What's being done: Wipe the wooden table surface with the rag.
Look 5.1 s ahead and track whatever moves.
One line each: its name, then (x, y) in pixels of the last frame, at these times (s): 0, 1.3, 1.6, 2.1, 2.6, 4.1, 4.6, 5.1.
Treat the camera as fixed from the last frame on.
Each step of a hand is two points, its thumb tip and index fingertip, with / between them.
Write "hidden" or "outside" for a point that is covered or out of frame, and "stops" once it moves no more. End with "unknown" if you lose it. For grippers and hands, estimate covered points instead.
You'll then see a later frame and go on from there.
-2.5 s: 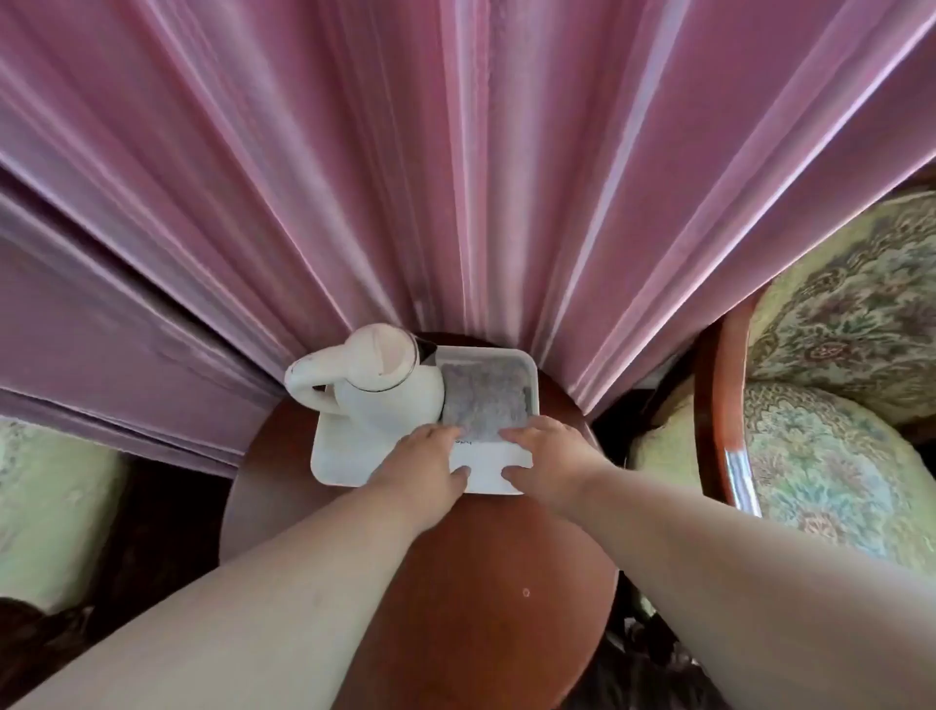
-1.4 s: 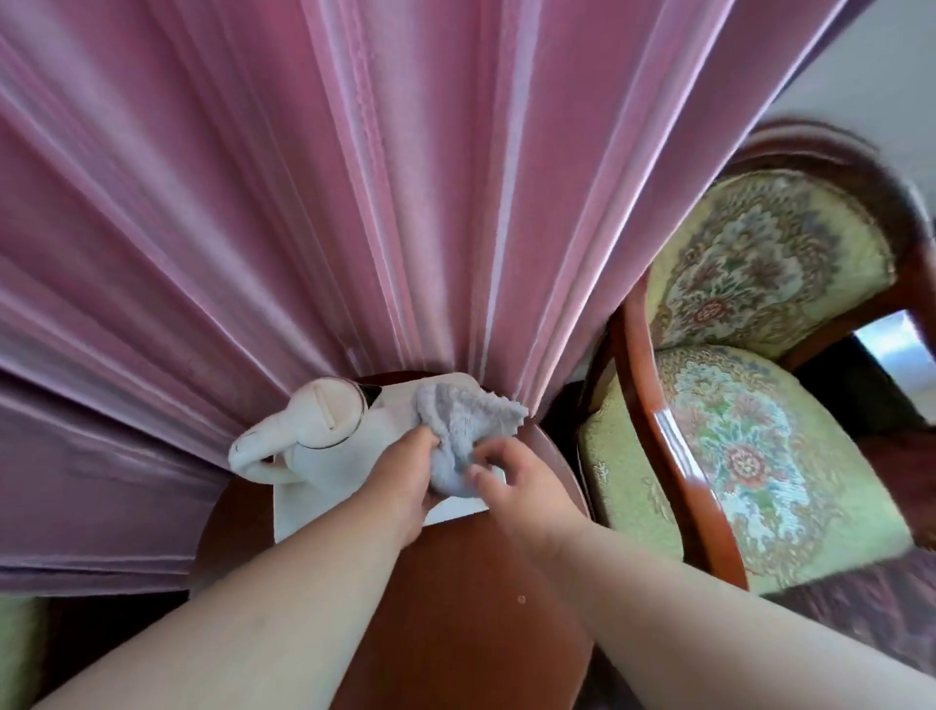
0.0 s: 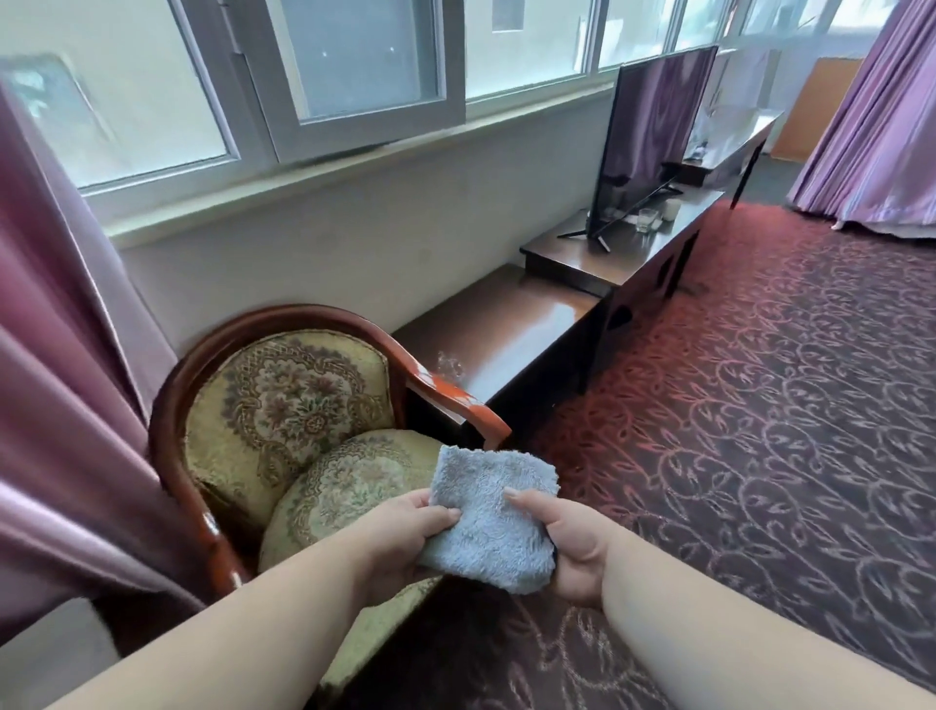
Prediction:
gray-blue rag: (491, 517) (515, 344) (495, 333) (474, 374) (449, 354) (431, 375) (473, 375) (466, 370)
left hand: (457, 515)/(471, 505) (487, 344)/(491, 344) (453, 381)/(434, 386) (445, 393)/(426, 393) (444, 392)/(425, 394) (450, 373)/(420, 390) (448, 379)/(421, 389) (440, 386)/(424, 393)
right hand: (500, 504)/(477, 516) (517, 332)/(510, 341) (497, 327)/(496, 332) (470, 376)/(470, 373) (441, 336)/(437, 330) (432, 380)/(415, 388) (476, 384)/(458, 382) (455, 369)/(446, 361)

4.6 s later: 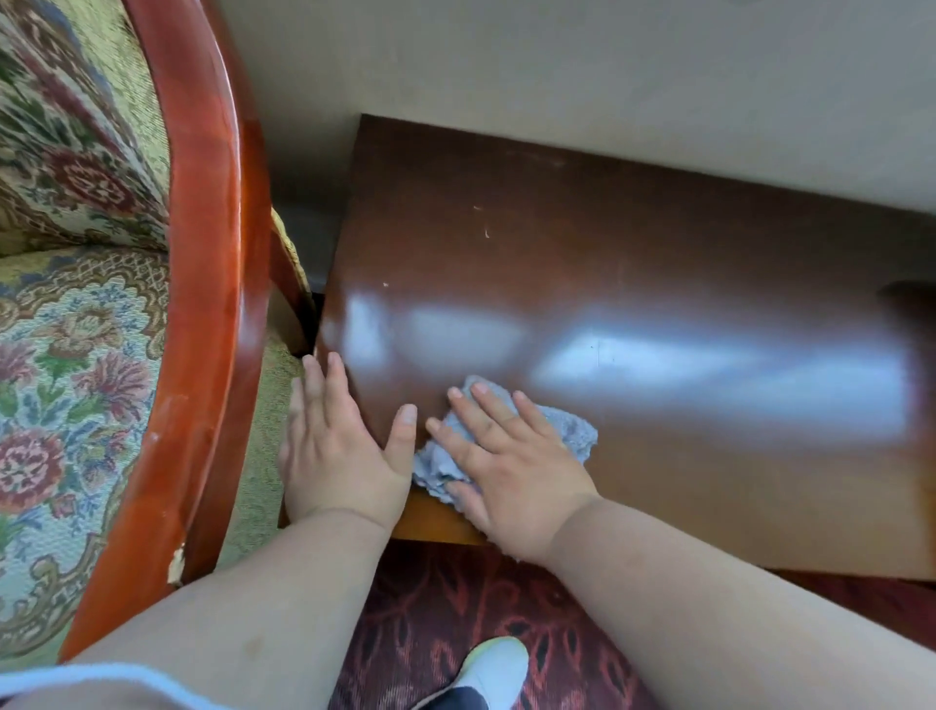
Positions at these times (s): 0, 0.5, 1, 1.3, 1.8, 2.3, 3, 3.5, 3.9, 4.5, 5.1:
gray-blue rag: (500, 436) (511, 403) (554, 485) (415, 403) (568, 462) (521, 285) (489, 336) (499, 369) (537, 398) (505, 478) outside
left hand: (402, 408)/(331, 356) (363, 403)/(346, 361) (298, 390)/(298, 373) (321, 404)/(307, 374) (353, 407)/(335, 373) (413, 440)/(381, 382) (423, 472)/(392, 408) (409, 468)/(375, 405) (421, 453)/(384, 390) (412, 454)/(385, 392) (367, 634)/(384, 520)
right hand: (454, 481)/(442, 419) (470, 390)/(490, 339) (517, 449)/(561, 407) (350, 389)/(382, 329) (538, 434)/(587, 403) (484, 260)/(510, 217) (439, 330)/(450, 286) (440, 362)/(464, 315) (483, 386)/(506, 336) (443, 485)/(471, 423) (614, 653)/(579, 645)

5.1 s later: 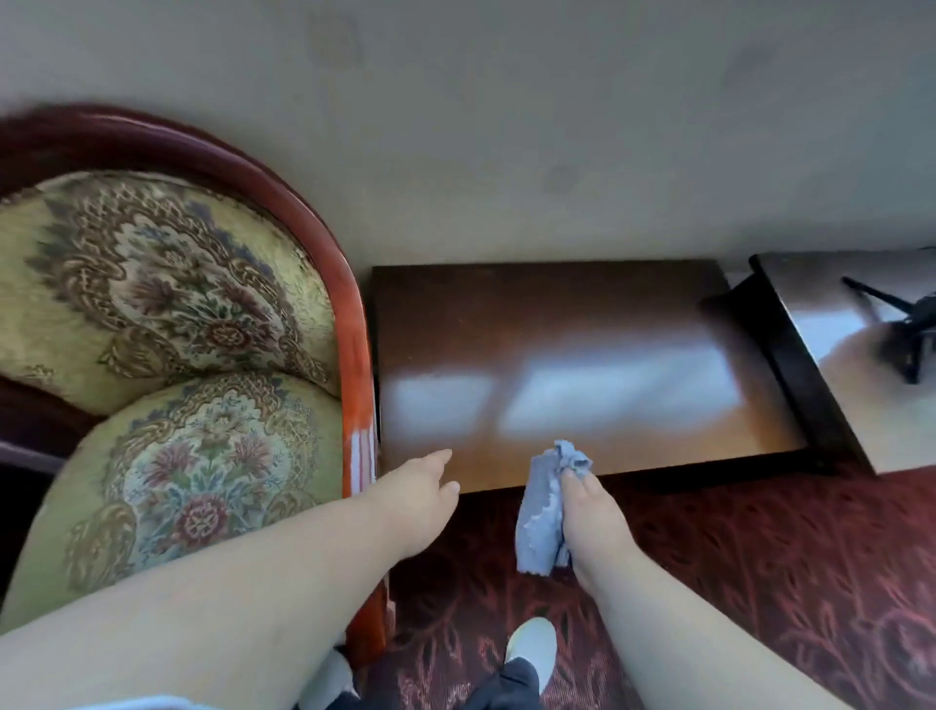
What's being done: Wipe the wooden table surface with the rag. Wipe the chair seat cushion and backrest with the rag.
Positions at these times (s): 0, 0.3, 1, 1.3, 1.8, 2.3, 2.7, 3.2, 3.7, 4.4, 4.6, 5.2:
gray-blue rag: (546, 505) (442, 475) (210, 624) (201, 585) (205, 418) (187, 410) (157, 576) (225, 389) (132, 610) (252, 378) (204, 482) (204, 445)
left hand: (454, 479)/(445, 444) (446, 432)/(451, 443) (142, 615)/(147, 594) (42, 621)/(50, 598) (101, 497)/(102, 468) (106, 472)/(106, 440) (109, 477)/(109, 444) (108, 473)/(108, 439) (93, 475)/(97, 446) (98, 470)/(102, 439) (92, 476)/(98, 444) (99, 479)/(106, 448)
right hand: (557, 464)/(546, 475) (513, 391)/(429, 424) (225, 577)/(196, 602) (215, 567)/(207, 562) (209, 419)/(200, 404) (164, 421)/(193, 393) (161, 601)/(146, 565) (220, 402)/(238, 379) (148, 628)/(122, 598) (244, 392)/(268, 370) (201, 497)/(210, 474) (198, 452)/(206, 412)

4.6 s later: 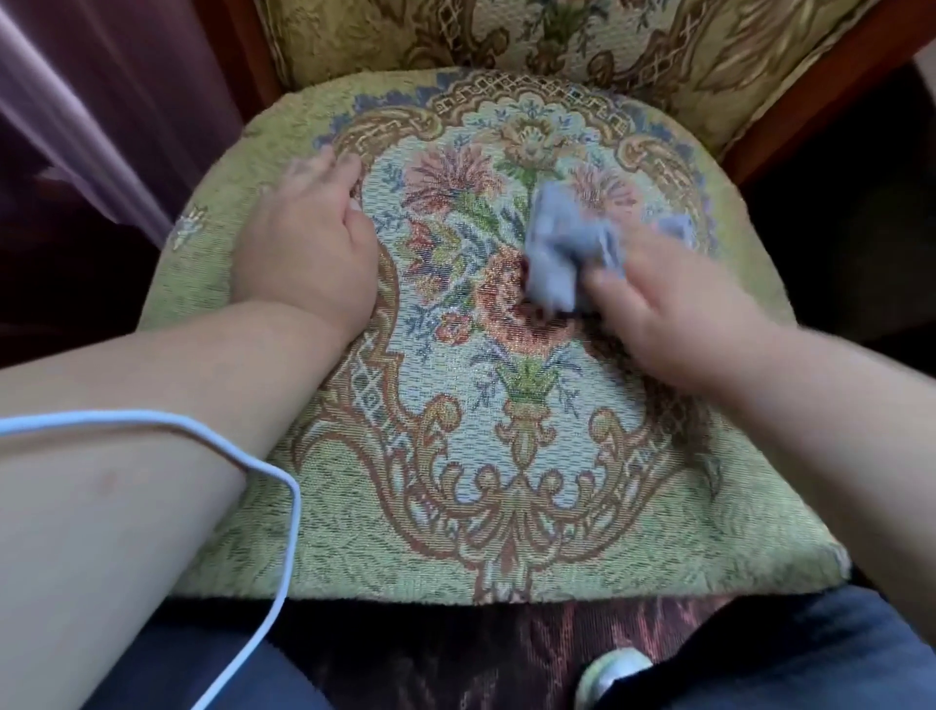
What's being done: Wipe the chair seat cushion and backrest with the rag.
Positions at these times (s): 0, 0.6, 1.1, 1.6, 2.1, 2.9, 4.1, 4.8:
gray-blue rag: (573, 249) (525, 202) (406, 259) (567, 190) (466, 308) (418, 286) (491, 156) (513, 52)
left hand: (343, 201)/(343, 151) (353, 213)/(356, 164) (343, 214)/(345, 163) (354, 208)/(358, 158) (369, 204)/(362, 151) (364, 237)/(366, 185) outside outside
right hand: (588, 269)/(561, 248) (534, 202)/(530, 141) (404, 260)/(382, 198) (575, 195)/(585, 136) (489, 350)/(454, 269) (418, 278)/(384, 248) (518, 150)/(504, 105) (553, 25)/(532, 20)

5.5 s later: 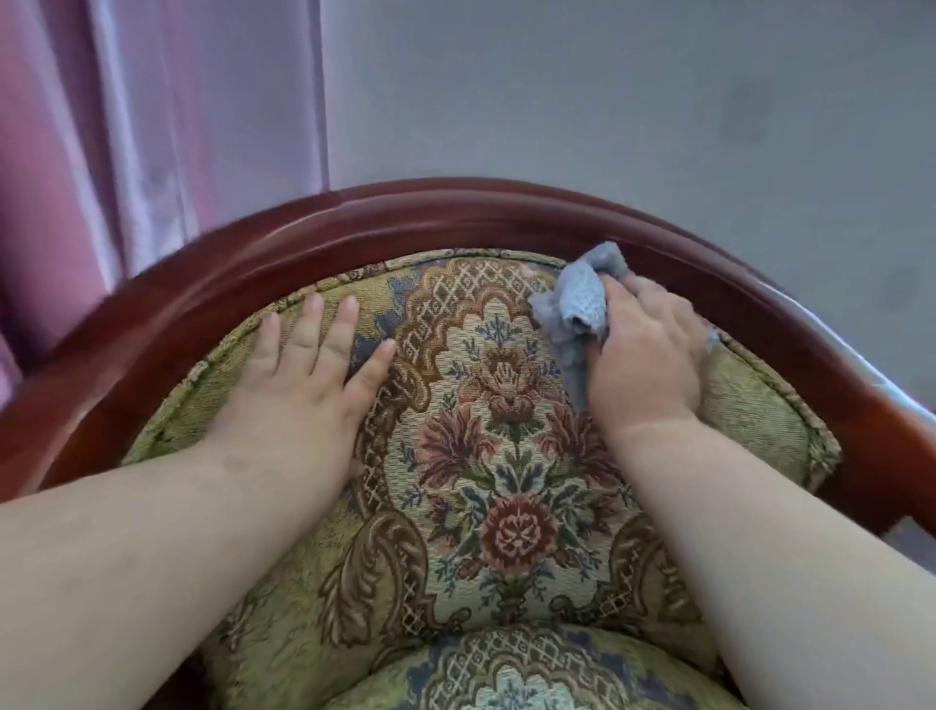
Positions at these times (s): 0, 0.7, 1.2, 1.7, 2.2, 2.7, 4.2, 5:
gray-blue rag: (588, 307) (530, 274) (393, 418) (522, 270) (501, 440) (379, 279) (479, 456) (383, 344)
left hand: (374, 440)/(383, 323) (379, 440)/(347, 291) (364, 419)/(341, 289) (378, 433)/(355, 289) (364, 428)/(387, 310) (336, 374)/(344, 290) (374, 456)/(347, 302) (366, 409)/(369, 307)
right hand: (594, 323)/(604, 276) (566, 321)/(527, 244) (398, 468)/(363, 402) (542, 323)/(507, 242) (542, 456)/(476, 434) (370, 318)/(371, 249) (468, 508)/(460, 423) (373, 362)/(376, 288)

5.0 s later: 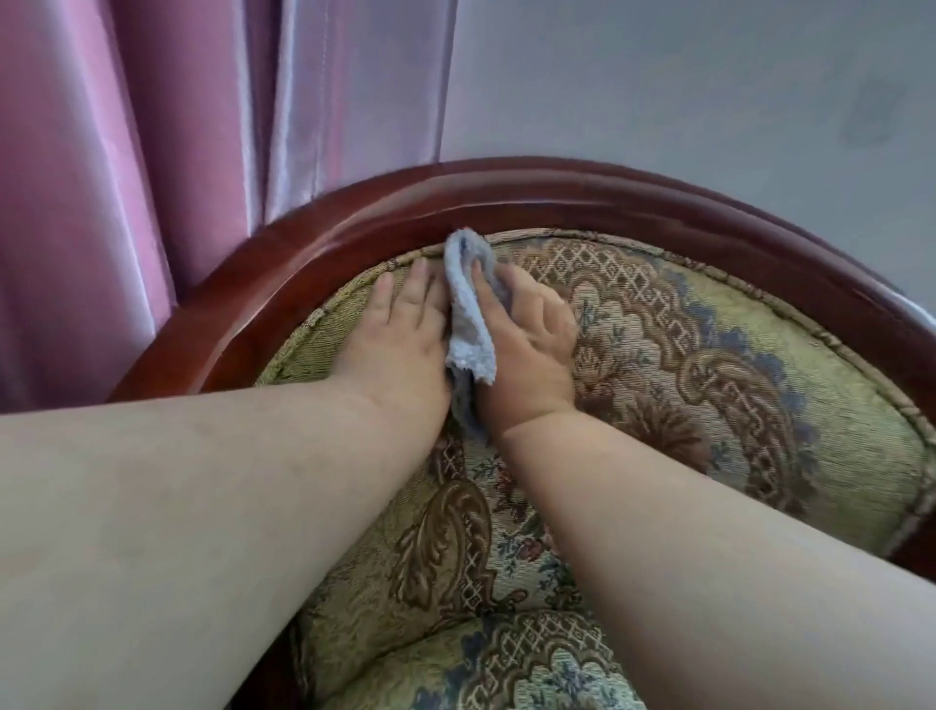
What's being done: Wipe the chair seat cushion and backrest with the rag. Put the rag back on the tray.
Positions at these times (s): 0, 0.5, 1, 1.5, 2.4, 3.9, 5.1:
gray-blue rag: (471, 322) (505, 424) (543, 311) (535, 507) (579, 477) hidden hidden
left hand: (450, 382)/(467, 283) (444, 416)/(445, 281) (447, 419)/(448, 271) (451, 427)/(449, 273) (483, 476)/(529, 330) unknown
right hand: (459, 338)/(472, 266) (541, 443)/(500, 365) (519, 366)/(539, 290) (575, 526)/(528, 451) (601, 518)/(567, 464) unknown

